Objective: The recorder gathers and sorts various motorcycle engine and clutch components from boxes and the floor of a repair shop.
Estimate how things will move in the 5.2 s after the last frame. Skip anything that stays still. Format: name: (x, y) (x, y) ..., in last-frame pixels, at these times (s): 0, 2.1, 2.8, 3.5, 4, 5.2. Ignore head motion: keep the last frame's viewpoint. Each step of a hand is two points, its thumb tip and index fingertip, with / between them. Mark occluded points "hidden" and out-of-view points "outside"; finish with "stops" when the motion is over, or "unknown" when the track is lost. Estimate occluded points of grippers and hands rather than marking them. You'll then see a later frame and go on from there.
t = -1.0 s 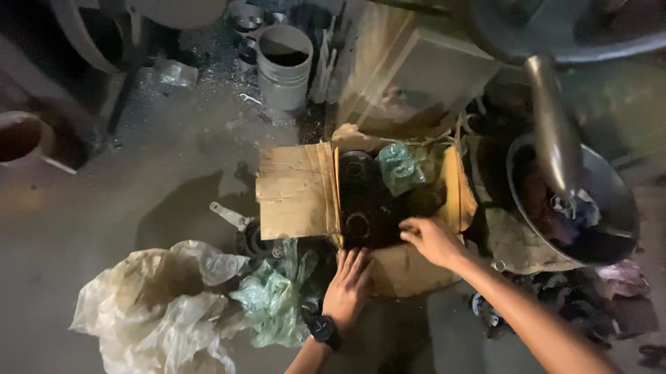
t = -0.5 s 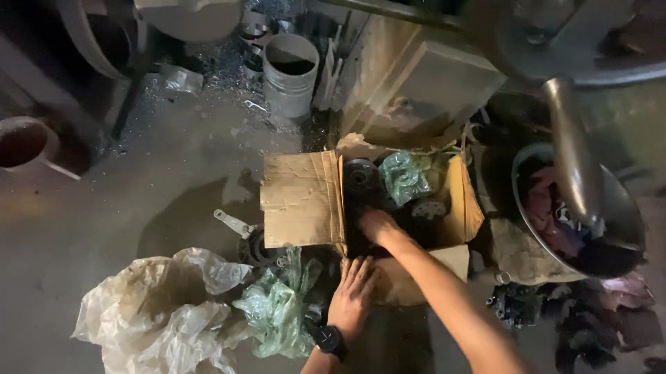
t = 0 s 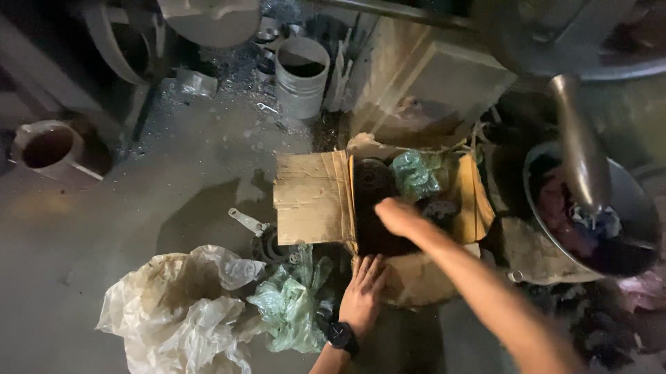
silver three-lug metal ring: hidden (567, 313) outside (576, 370) (528, 343) (506, 303)
dark clutch plate with center hole: hidden outside outside outside outside (552, 338)
right hand: (380, 215)/(379, 211) (584, 330)/(573, 320) outside outside outside (530, 311)/(536, 308)

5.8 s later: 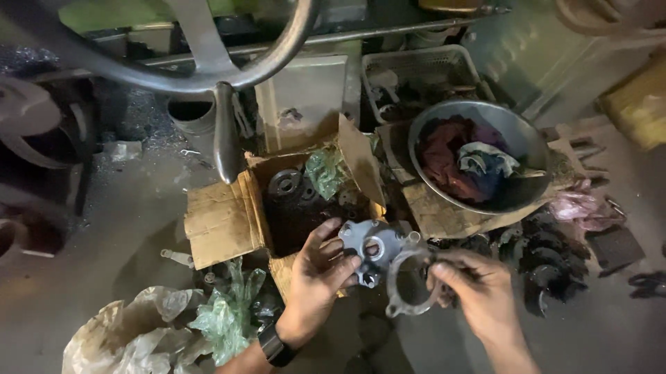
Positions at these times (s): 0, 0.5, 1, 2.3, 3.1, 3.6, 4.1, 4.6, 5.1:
silver three-lug metal ring: (413, 282) (400, 284) (402, 285) (397, 289) (384, 280) (387, 282) (390, 285) (400, 289) (413, 306)
dark clutch plate with center hole: (370, 249) (396, 274) (397, 282) (396, 277) (388, 269) (389, 273) (394, 277) (406, 281) (420, 294)
left hand: (354, 260)/(341, 227) (375, 282)/(379, 249) (372, 283)/(377, 256) (368, 280)/(374, 257) (350, 276)/(358, 249) (355, 277)/(355, 251) (367, 281)/(367, 252) (381, 301)/(386, 273) (394, 320)/(409, 298)
right hand: (442, 267)/(436, 261) (422, 265)/(418, 254) (420, 268)/(421, 257) (415, 270)/(416, 263) (401, 296)/(399, 278) (401, 297)/(400, 283) (403, 297)/(401, 277) (408, 298)/(406, 281) (415, 301)/(412, 281)

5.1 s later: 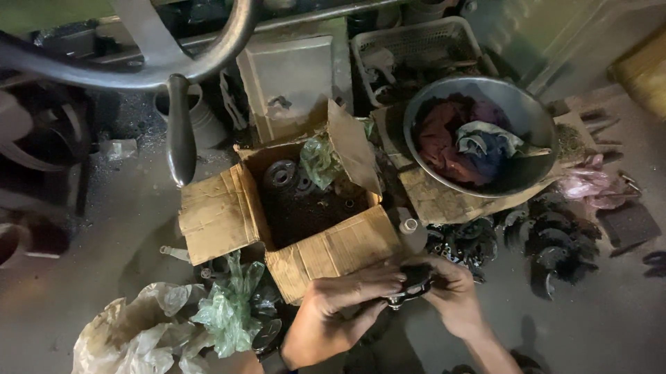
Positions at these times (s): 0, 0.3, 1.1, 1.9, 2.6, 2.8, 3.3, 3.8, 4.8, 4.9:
silver three-lug metal ring: (408, 293) (380, 300) (389, 293) (390, 296) (393, 296) (377, 277) (386, 289) (398, 303) (411, 309) (422, 319)
dark clutch plate with center hole: (408, 283) (388, 298) (382, 292) (383, 295) (386, 295) (369, 278) (378, 288) (391, 302) (416, 307) (424, 318)
left hand: (383, 309)/(397, 287) (386, 356)/(389, 250) (387, 336)/(375, 253) (379, 334)/(376, 257) (383, 330)/(372, 254) (378, 318)/(361, 245) (381, 330)/(371, 251) (385, 333)/(375, 265) (371, 315)/(366, 269) (363, 327)/(353, 300)
right hand: (413, 287)/(409, 267) (409, 303)/(394, 284) (388, 328)/(385, 254) (385, 325)/(384, 262) (395, 303)/(390, 260) (406, 291)/(405, 241) (388, 330)/(386, 260) (398, 321)/(395, 274) (407, 325)/(415, 291) (416, 332)/(427, 298)

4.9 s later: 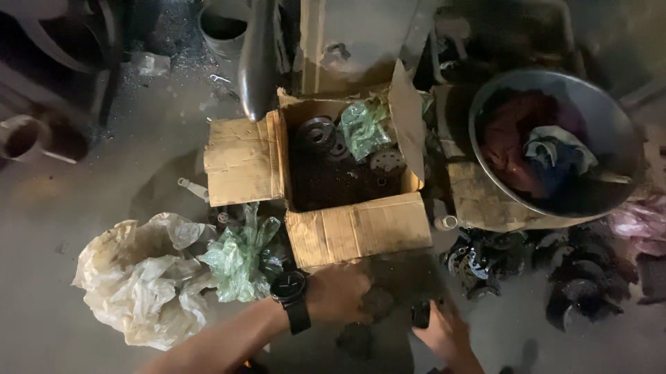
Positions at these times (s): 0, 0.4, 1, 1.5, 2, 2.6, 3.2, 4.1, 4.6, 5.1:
green plastic bag of parts: (239, 259) (239, 259) (239, 259) (239, 259) (239, 259) (239, 259) (241, 253) (236, 200) (337, 141) (335, 169)
dark round clutch part: (355, 341) (355, 341) (362, 344) (298, 292) hidden hidden hidden hidden hidden hidden
dark gray metal plate: (378, 302) (378, 302) (378, 302) (382, 311) (290, 196) hidden hidden hidden hidden hidden
left hand: (373, 315)/(366, 284) (337, 273)/(331, 257) (349, 353)/(347, 351) (296, 311)/(300, 305) (327, 184)/(327, 186) (210, 272)/(207, 255) (214, 306)/(209, 289) (234, 316)/(231, 299) (227, 326)/(225, 311) (244, 208)/(240, 214)
right hand: (414, 326)/(432, 297) (421, 311)/(441, 290) (407, 306)/(407, 289) (415, 321)/(415, 306) (396, 244)/(406, 235) (321, 189)/(325, 186) (252, 260)/(246, 247) (251, 176)/(282, 155) (360, 116)/(372, 114) (323, 195)/(339, 183)

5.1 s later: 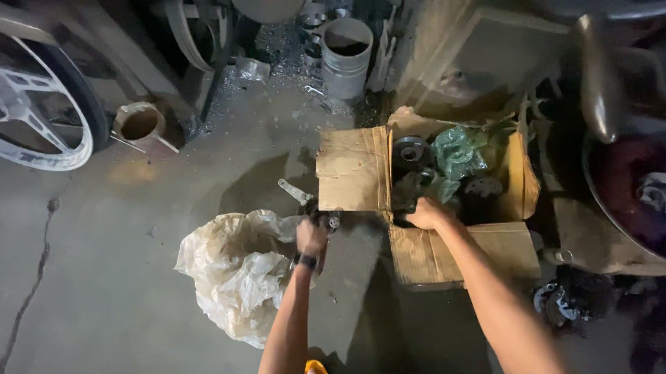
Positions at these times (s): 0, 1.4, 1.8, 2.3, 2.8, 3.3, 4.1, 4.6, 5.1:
silver three-lug metal ring: (516, 347) (516, 347) (516, 347) (516, 347) (499, 347) (501, 313) (476, 320) (470, 316) (462, 316)
dark clutch plate with center hole: (519, 350) (519, 350) (519, 350) (519, 350) (499, 346) (501, 311) (475, 319) (469, 315) (459, 314)
flat gray metal ring: hidden (416, 241) (409, 246) (372, 351) (370, 323) (458, 313) (444, 321) (435, 316) (422, 316)
left hand: (324, 220)/(318, 225) (395, 265)/(398, 253) (401, 273)/(405, 262) (403, 348)/(401, 343) (388, 352)/(395, 341) (508, 359)/(498, 275) (475, 351)/(469, 283) (474, 349)/(465, 287) (469, 335)/(457, 293)
right hand: (406, 216)/(420, 206) (466, 240)/(466, 222) (464, 244)/(461, 219) (530, 332)/(529, 324) (493, 364)/(509, 333) (498, 343)/(496, 286) (481, 357)/(478, 289) (478, 350)/(472, 289) (472, 356)/(466, 294)

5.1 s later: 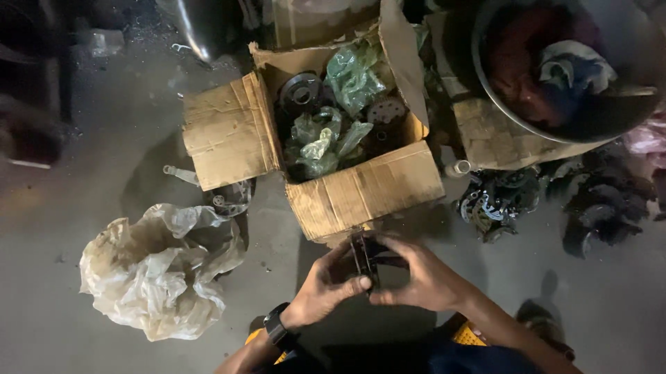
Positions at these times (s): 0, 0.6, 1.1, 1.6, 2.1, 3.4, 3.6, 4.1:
silver three-lug metal ring: (367, 262) (370, 272) (371, 270) (372, 269) (368, 270) (398, 268) (398, 268) hidden
dark clutch plate with center hole: (361, 262) (365, 271) (365, 269) (365, 269) (352, 255) (291, 224) (292, 220) (300, 222)
flat gray metal ring: (356, 262) (359, 271) (358, 270) (359, 269) hidden (342, 278) (330, 288) (421, 249)
left hand: (366, 283)/(364, 238) (368, 300)/(366, 251) (369, 300)/(370, 251) (367, 299)/(368, 249) (349, 265)/(350, 241) (266, 227)/(295, 204) (267, 224)/(296, 200) (256, 240)/(295, 212)
right hand: (372, 302)/(368, 239) (373, 316)/(368, 248) (380, 312)/(368, 245) (373, 317)/(366, 242) (374, 313)/(367, 243) (340, 274)/(340, 251) (343, 283)/(342, 266) (435, 250)/(427, 239)

